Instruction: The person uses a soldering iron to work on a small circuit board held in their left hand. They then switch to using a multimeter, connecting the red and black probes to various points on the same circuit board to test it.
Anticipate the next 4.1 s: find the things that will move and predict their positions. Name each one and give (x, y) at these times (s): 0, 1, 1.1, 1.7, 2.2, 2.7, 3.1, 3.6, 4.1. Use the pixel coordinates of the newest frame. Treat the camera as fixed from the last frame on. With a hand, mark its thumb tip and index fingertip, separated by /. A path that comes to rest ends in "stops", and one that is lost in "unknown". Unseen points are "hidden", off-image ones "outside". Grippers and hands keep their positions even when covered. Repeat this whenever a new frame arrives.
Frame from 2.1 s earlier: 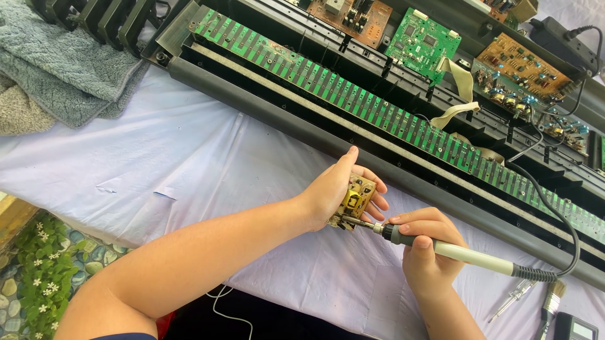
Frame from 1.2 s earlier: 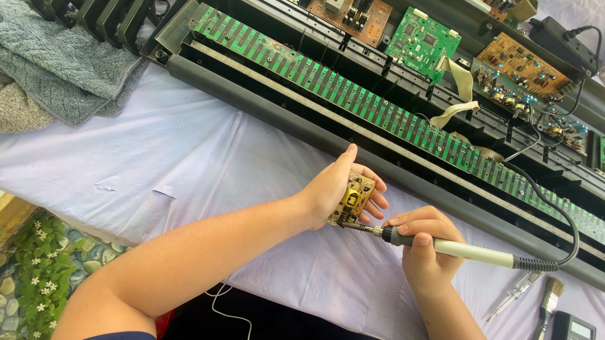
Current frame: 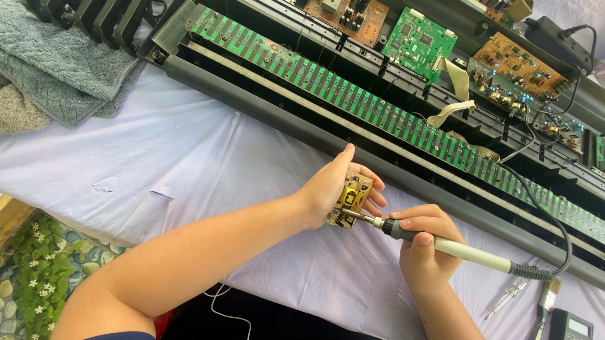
small yellow circuit board: (350, 199) (349, 194) (349, 193) (348, 191) (347, 187) stops
white and grey soldering iron: (438, 244) (442, 245) (440, 243) (442, 241) (443, 242) (447, 242) (446, 242) (449, 241) (451, 241)
left hand: (353, 145)/(380, 189) (348, 139)/(378, 178) (349, 140)/(378, 176) (351, 143)/(376, 174) (343, 136)/(373, 166) (340, 134)/(372, 162) (339, 132)/(371, 159) (339, 131)/(372, 160) (344, 135)/(375, 165)
right hand: (426, 234)/(404, 228) (431, 236)/(411, 226) (426, 237)/(407, 225) (429, 229)/(410, 224) (427, 232)/(410, 221) (434, 228)/(417, 219) (434, 228)/(415, 220) (436, 224)/(418, 219) (439, 225)/(420, 219)

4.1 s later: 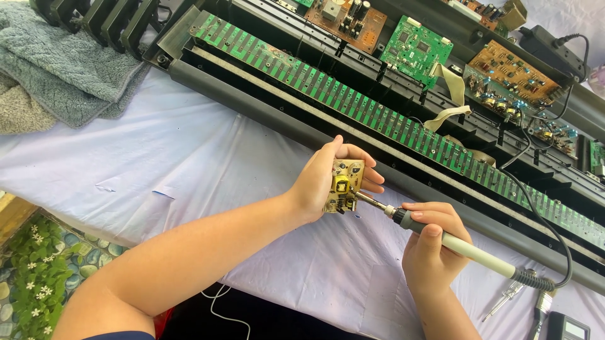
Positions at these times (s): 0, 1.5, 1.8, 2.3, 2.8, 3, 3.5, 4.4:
small yellow circuit board: (345, 186) (347, 188) (347, 192) (352, 207) stops
white and grey soldering iron: (446, 240) (453, 238) (462, 241) (464, 230) (466, 231) (460, 230) (455, 226) (470, 230)
left hand: (342, 137)/(372, 166) (345, 139)/(375, 172) (349, 141)/(378, 178) (374, 161)/(387, 204) (365, 158)/(383, 196) (363, 156)/(382, 193) (367, 161)/(382, 197) (364, 154)/(380, 189)
right hand: (434, 225)/(416, 219) (440, 226)/(420, 215) (450, 230)/(428, 214) (455, 226)/(436, 208) (457, 222)/(441, 208) (451, 221)/(435, 208) (439, 212)/(431, 204) (456, 217)/(445, 208)

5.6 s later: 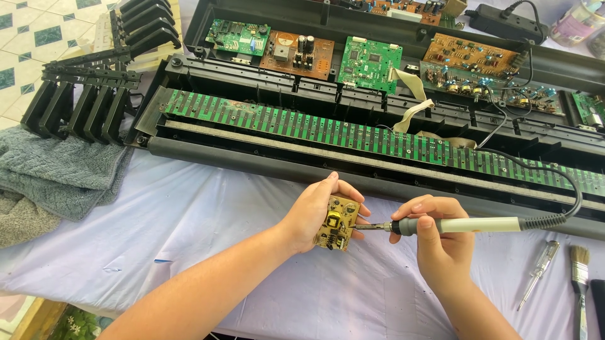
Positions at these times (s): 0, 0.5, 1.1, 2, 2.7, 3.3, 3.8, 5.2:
white and grey soldering iron: (445, 226) (450, 226) (449, 225) (448, 228) (443, 232) (443, 236) (437, 234) (416, 243)
right hand: (423, 216)/(416, 214) (429, 216)/(420, 213) (428, 217)/(419, 212) (429, 221)/(418, 214) (425, 229)/(411, 221) (423, 234)/(412, 227) (416, 230)/(407, 225) (392, 245)/(384, 235)

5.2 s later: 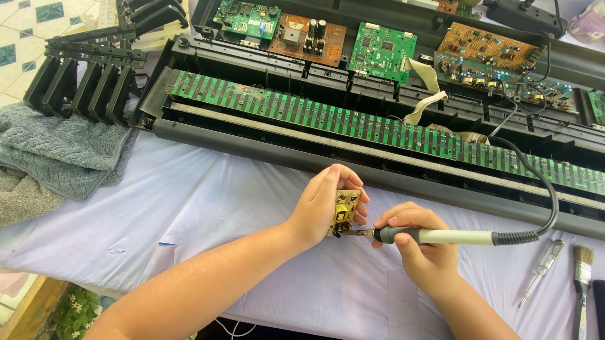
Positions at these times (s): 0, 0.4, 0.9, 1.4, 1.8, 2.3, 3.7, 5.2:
small yellow circuit board: (344, 212) (345, 212) (345, 212) (344, 212) (345, 221) (345, 218) (344, 216) (352, 223)
white and grey soldering iron: (425, 236) (430, 236) (430, 237) (441, 235) (446, 233) (445, 234) (446, 234) (474, 236)
left hand: (338, 167)/(359, 187) (337, 168)/(359, 187) (336, 167)/(357, 187) (336, 166)/(357, 187) (347, 175)/(366, 193) (345, 172)/(365, 190) (343, 164)/(367, 187) (356, 172)/(372, 191)
right hand: (401, 237)/(392, 226) (406, 234)/(398, 224) (407, 235)/(399, 225) (420, 233)/(409, 221) (426, 231)/(415, 214) (424, 229)/(413, 219) (427, 231)/(415, 220) (458, 232)/(442, 221)

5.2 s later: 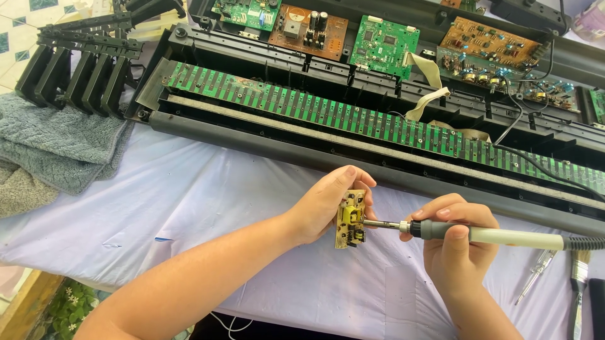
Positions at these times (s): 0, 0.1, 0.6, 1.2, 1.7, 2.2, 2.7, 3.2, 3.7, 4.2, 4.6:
small yellow circuit board: (351, 219) (352, 220) (352, 219) (351, 219) (363, 234) (363, 232) (357, 224) (356, 217) (355, 227) (352, 232) (352, 232)
white and grey soldering iron: (475, 234) (474, 235) (462, 246) (467, 245) (477, 245) (478, 243) (481, 241) (480, 237) (512, 214) (570, 227) outside
left hand: (356, 168)/(372, 187) (357, 169)/(373, 188) (349, 162)/(370, 186) (339, 158)/(369, 183) (370, 191)/(361, 195) (364, 187)/(363, 193) (354, 176)/(364, 182) (346, 166)/(359, 174) (361, 181)/(364, 181) (355, 177)/(382, 204) (358, 179)/(382, 203)
right hand: (458, 230)/(443, 219) (458, 232)/(442, 220) (442, 241)/(429, 230) (447, 239)/(429, 227) (461, 238)/(444, 226) (462, 233)/(444, 227) (468, 232)/(449, 224) (467, 228)/(446, 223) (513, 207)/(477, 202) (570, 222)/(542, 205) outside

